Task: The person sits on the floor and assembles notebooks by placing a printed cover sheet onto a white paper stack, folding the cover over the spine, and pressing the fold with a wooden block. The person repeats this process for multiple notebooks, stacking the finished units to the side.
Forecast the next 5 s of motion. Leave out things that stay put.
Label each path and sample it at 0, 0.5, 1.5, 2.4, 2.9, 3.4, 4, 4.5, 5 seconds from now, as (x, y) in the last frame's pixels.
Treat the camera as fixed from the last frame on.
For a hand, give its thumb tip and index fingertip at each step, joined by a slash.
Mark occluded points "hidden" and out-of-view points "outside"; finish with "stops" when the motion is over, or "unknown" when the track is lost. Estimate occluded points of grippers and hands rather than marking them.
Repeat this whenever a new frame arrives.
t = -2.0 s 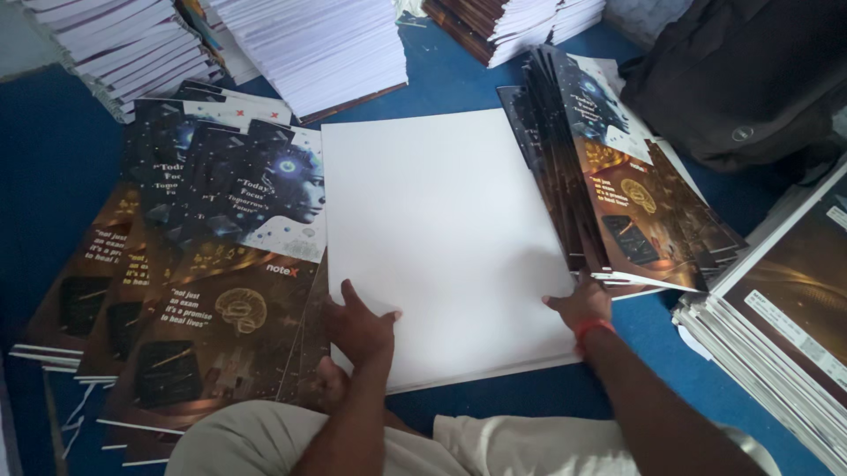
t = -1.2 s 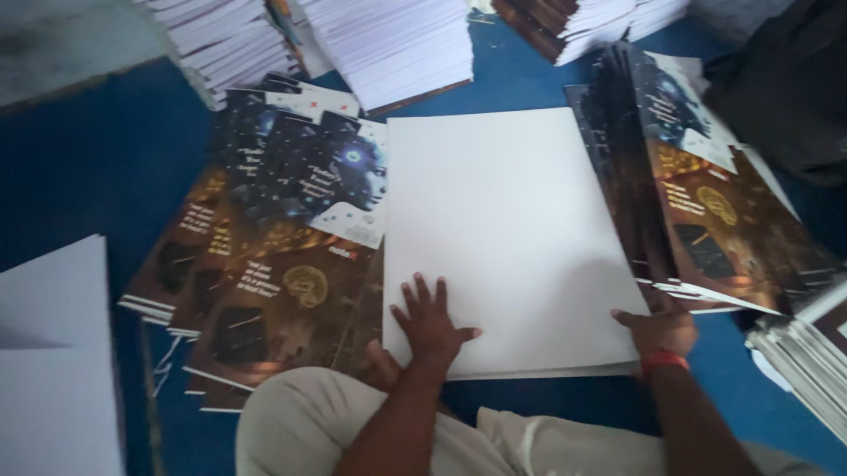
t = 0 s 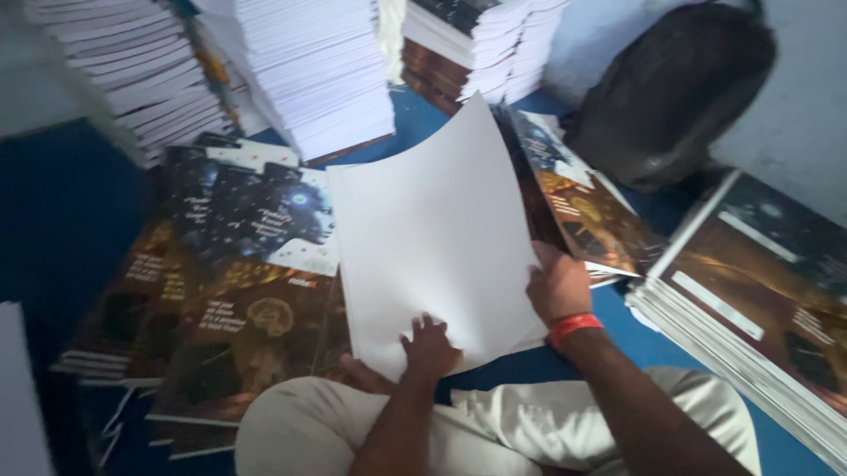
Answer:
printed cover sheet with white inside: (437, 258) (426, 251) (461, 254) (442, 238) (433, 245) (426, 250) (424, 251) stops
left hand: (462, 352)/(442, 323) (473, 342)/(453, 320) (428, 263)/(436, 279) (436, 270)/(408, 223) (405, 274)/(374, 255) (382, 268)/(374, 273) (382, 271)/(371, 278) (380, 270)/(376, 263) (379, 260)/(378, 260)
right hand: (533, 267)/(536, 250) (513, 275)/(502, 254) (453, 323)/(449, 321) (458, 265)/(462, 231) (429, 254)/(445, 210) (415, 262)/(428, 217) (411, 260)/(426, 218) stops

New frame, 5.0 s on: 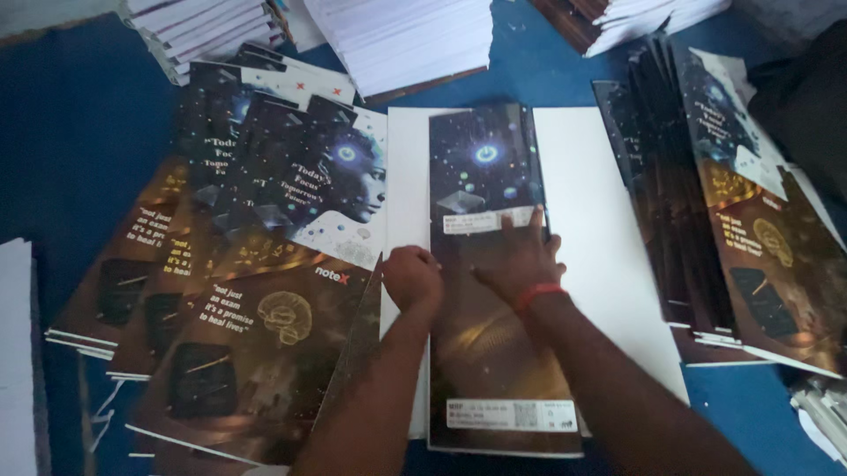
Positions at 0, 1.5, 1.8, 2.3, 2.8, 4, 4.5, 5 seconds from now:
brown wooden block: hidden hidden hidden hidden (609, 268) (538, 243) (544, 257) (553, 296)
left hand: (431, 262)/(431, 261) (444, 286)/(453, 242) (444, 282)/(455, 243) (445, 271)/(455, 242) (446, 269)/(455, 240) (468, 293)/(475, 249) (472, 307)/(475, 246) (453, 284)/(476, 246)
right hand: (471, 276)/(506, 214) (551, 405)/(535, 332) (635, 440)/(624, 359) (641, 432)/(651, 423) (644, 263)/(639, 245) (525, 254)/(513, 235) (535, 297)/(526, 256) (533, 307)/(531, 287)

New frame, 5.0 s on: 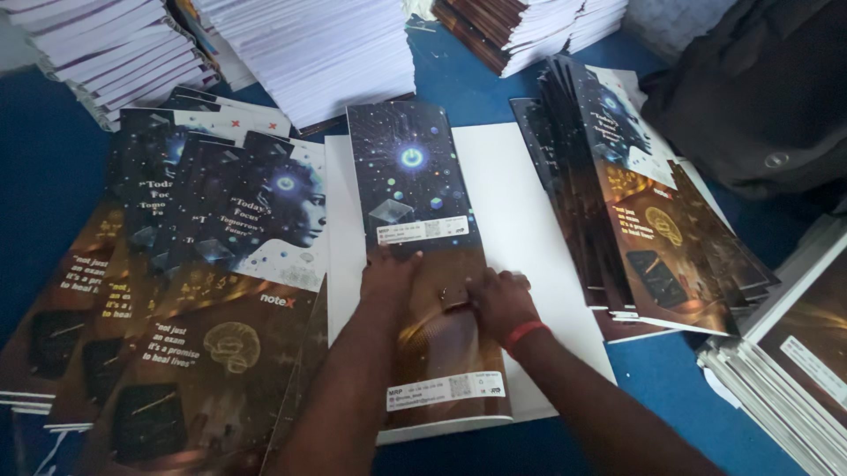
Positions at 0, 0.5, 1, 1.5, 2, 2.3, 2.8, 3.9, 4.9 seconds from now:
printed cover sheet with white inside: (426, 258) (423, 256) (425, 256) (428, 255) (428, 259) (427, 255) (424, 255) (426, 265) (415, 275)
brown wooden block: (482, 291) (483, 315) (489, 334) (494, 363) (498, 389) (499, 396) (497, 412) (506, 347) (479, 299)
left hand: (401, 292)/(419, 255) (402, 280)/(419, 254) (406, 272)/(421, 254) (406, 273)/(422, 253) (406, 273)/(421, 254) (403, 271)/(413, 251) (400, 268)/(408, 252) (442, 366)/(416, 277) (415, 405)/(413, 299)
right hand: (475, 306)/(472, 288) (480, 334)/(476, 317) (483, 353)/(484, 340) (496, 364)/(485, 357) (495, 390)/(492, 385) (495, 394)/(490, 389) (499, 408)/(492, 407) (498, 405)/(492, 352) (484, 383)/(464, 310)

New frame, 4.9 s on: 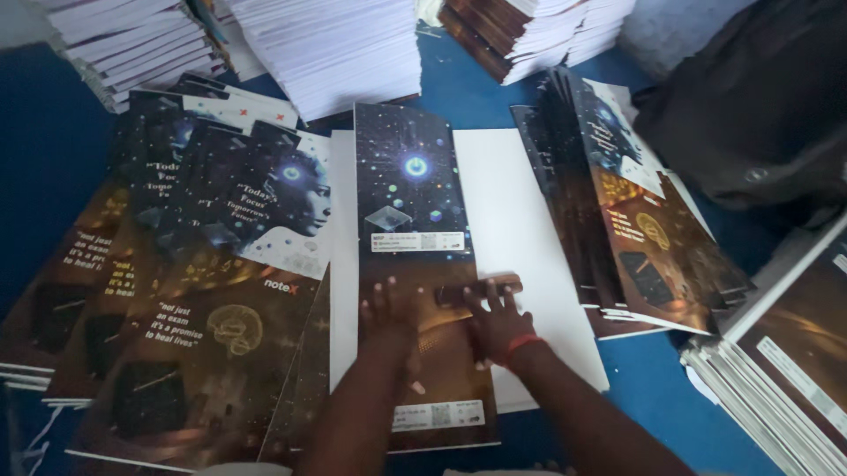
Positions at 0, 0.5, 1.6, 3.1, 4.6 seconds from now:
brown wooden block: (478, 290) (470, 261) (469, 238) (468, 218) (466, 195)
left hand: (415, 388)/(416, 287) (419, 387)/(416, 287) (420, 388)/(419, 290) (430, 384)/(423, 288) (432, 384)/(423, 287)
right hand: (481, 369)/(463, 300) (472, 340)/(456, 261) (469, 308)/(458, 240) (453, 265)/(454, 216) (450, 232)/(452, 193)

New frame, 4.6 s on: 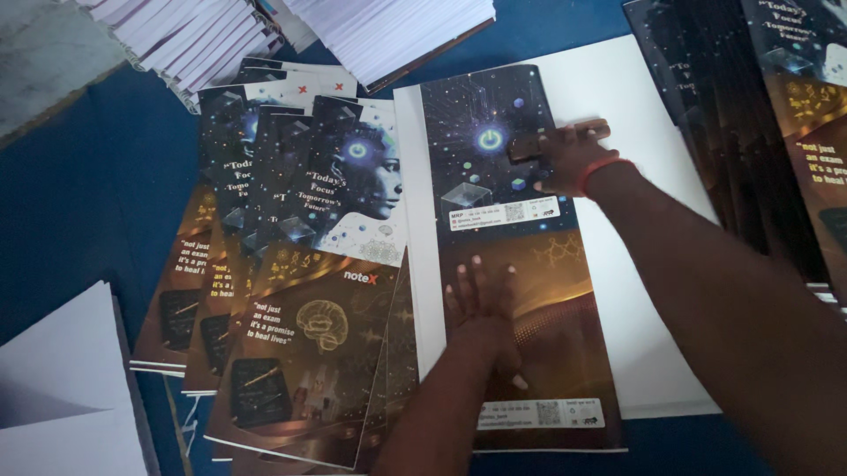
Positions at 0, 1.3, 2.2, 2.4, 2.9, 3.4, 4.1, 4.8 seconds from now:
brown wooden block: (559, 140) (561, 114) (561, 85) (564, 84) (596, 88) (628, 182) (672, 324) (687, 392)
left hand: (521, 384)/(506, 268) (521, 385)/(507, 270) (521, 385)/(503, 276) (520, 386)/(503, 273) (521, 378)/(500, 271) (521, 378)/(502, 266) (518, 369)/(505, 315) (519, 389)/(518, 346)
right hand: (539, 191)/(540, 140) (539, 152)/(544, 111) (538, 111)/(550, 76) (549, 111)/(553, 78) (592, 113)/(580, 82) (633, 201)/(621, 175) (677, 358)/(674, 337) (678, 430)/(689, 399)

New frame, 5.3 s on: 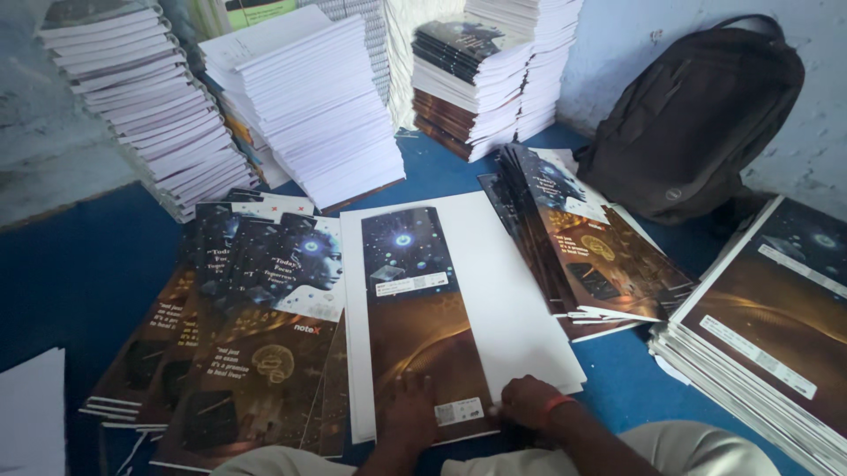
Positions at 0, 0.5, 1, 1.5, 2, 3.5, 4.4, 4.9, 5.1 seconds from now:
printed cover sheet with white inside: (418, 304) (417, 304) (443, 263) (548, 144) (580, 232) (587, 220) stops
printed cover sheet with white inside: (487, 297) (487, 297) (487, 297) (487, 297) (487, 297) (440, 304) (439, 299) stops
left hand: (429, 415)/(425, 377) (438, 409)/(438, 386) (434, 381)/(422, 353) (439, 397)/(421, 367) (439, 399)/(422, 368) (426, 398)/(409, 366) (429, 402)/(407, 367) (434, 400)/(411, 369) (442, 402)/(418, 369)
right hand: (492, 416)/(509, 413) (477, 398)/(486, 394) (500, 326)/(503, 311) (595, 228)/(596, 208) (569, 278)/(574, 269) (536, 362)/(553, 346) (546, 339)/(557, 324) (554, 336)/(558, 322) (537, 326)/(541, 305)

